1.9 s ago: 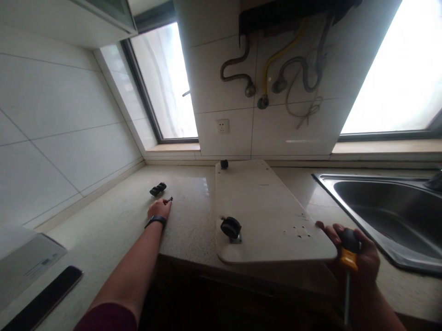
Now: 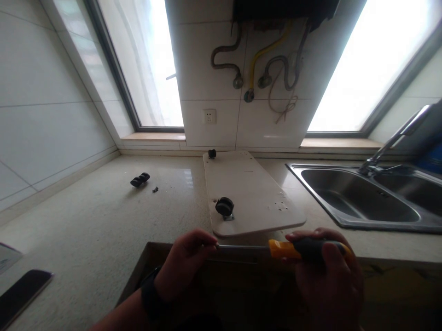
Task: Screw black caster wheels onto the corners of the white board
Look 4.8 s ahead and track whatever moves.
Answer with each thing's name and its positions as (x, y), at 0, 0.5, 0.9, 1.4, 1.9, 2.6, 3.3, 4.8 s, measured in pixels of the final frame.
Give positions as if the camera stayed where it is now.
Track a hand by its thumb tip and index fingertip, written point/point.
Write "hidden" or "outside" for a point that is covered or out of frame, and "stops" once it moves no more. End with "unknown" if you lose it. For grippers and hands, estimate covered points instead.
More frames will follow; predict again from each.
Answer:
yellow and black screwdriver: (283, 249) (279, 242) (290, 209) (267, 200) (265, 199) (262, 198) (238, 188) (233, 185)
small dark screw: (215, 246) (215, 240) (234, 213) (226, 216) (226, 216) (225, 217) stops
left hand: (215, 248)/(214, 246) (214, 247)/(214, 231) (210, 247)/(219, 228) (210, 247)/(218, 230) (209, 247)/(218, 230) (209, 247)/(218, 230) stops
right hand: (321, 241)/(314, 237) (307, 238)/(307, 231) (311, 200)/(321, 194) (279, 189)/(287, 180) (276, 187)/(284, 179) (271, 187)/(280, 177) (236, 178)/(232, 158) (242, 169)/(224, 148)

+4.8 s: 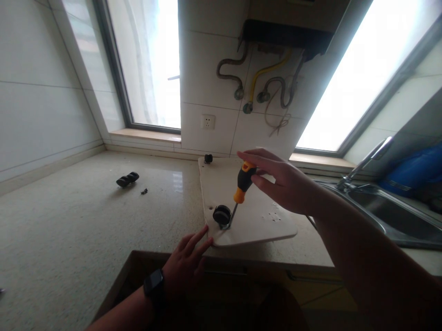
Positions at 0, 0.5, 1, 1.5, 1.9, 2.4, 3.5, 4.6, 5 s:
right hand: (250, 177)/(234, 155) (251, 177)/(237, 154) (247, 177)/(242, 165) (236, 180)/(247, 170) (243, 183)/(235, 163) (245, 183)/(233, 167) (246, 181)/(232, 162) (249, 186)/(235, 164) (244, 180)/(236, 160)

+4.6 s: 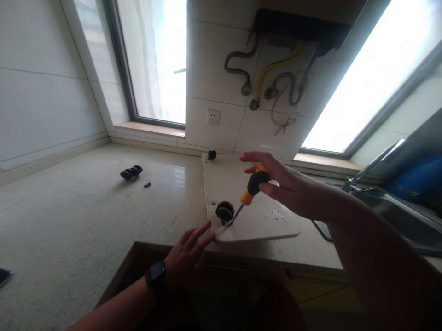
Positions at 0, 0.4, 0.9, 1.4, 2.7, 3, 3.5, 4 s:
right hand: (257, 182)/(243, 159) (252, 177)/(244, 156) (255, 177)/(250, 166) (246, 179)/(254, 171) (247, 181)/(255, 169) (250, 173)/(251, 162) (246, 176)/(263, 170) (254, 181)/(242, 159)

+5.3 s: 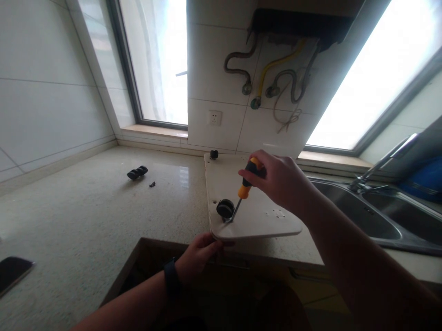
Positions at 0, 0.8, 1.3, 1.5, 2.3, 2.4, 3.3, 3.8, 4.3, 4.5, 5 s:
right hand: (239, 173)/(249, 168) (240, 173)/(241, 163) (248, 165)/(255, 164) (250, 171)/(240, 150) (257, 173)/(247, 158) (255, 174)/(245, 161) (249, 172)/(250, 165) (256, 170)/(250, 160) (236, 170)/(243, 165) (233, 167)/(245, 165) (233, 164)/(244, 163)

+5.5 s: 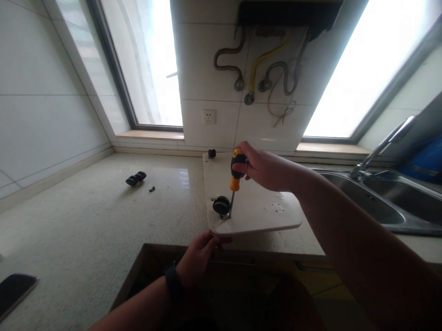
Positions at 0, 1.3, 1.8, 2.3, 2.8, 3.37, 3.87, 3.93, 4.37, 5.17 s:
yellow and black screwdriver: (235, 182) (245, 185) (232, 182) (233, 190) (233, 190) (228, 191) (222, 191) (223, 190) (229, 189) (247, 179)
left hand: (222, 236)/(228, 238) (219, 236)/(226, 237) (218, 236)/(225, 237) (217, 237)/(225, 237) (217, 237)/(225, 238) (217, 237)/(225, 237) (217, 236)/(226, 237) (217, 236)/(226, 238) (217, 237)/(225, 239) (204, 231)/(206, 232)
right hand: (232, 167)/(234, 159) (247, 167)/(256, 159) (238, 174)/(246, 162) (234, 179)/(241, 169) (236, 178)/(241, 168) (231, 183)/(223, 163) (222, 181)/(217, 167) (218, 183)/(218, 167) (217, 171)/(238, 167) (249, 163)/(263, 156)

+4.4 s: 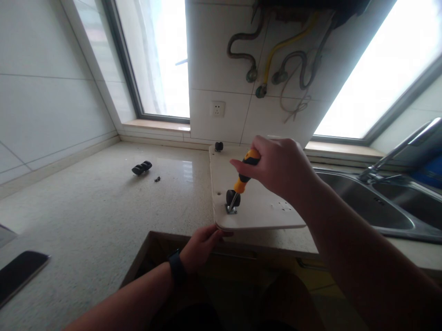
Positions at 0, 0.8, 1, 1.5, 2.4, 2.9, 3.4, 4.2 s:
yellow and black screwdriver: (242, 182) (264, 173) (277, 183) (281, 204) (281, 214) (285, 232) (289, 247) (290, 249)
small dark screw: hidden hidden hidden (152, 178) (160, 176) (185, 195) (241, 237) (247, 240)
left hand: (224, 230)/(231, 233) (210, 224)/(212, 224) (180, 197)/(183, 196) (153, 181)/(153, 176) (164, 176)/(164, 176) (223, 227)/(230, 227) (239, 234)/(239, 234) (246, 239)/(243, 239)
right hand: (230, 163)/(253, 160) (268, 156)/(283, 149) (298, 174)/(305, 176) (282, 204)/(293, 196) (299, 203)/(300, 204) (311, 220)/(305, 223) (292, 255)/(307, 242) (318, 246)/(314, 247)

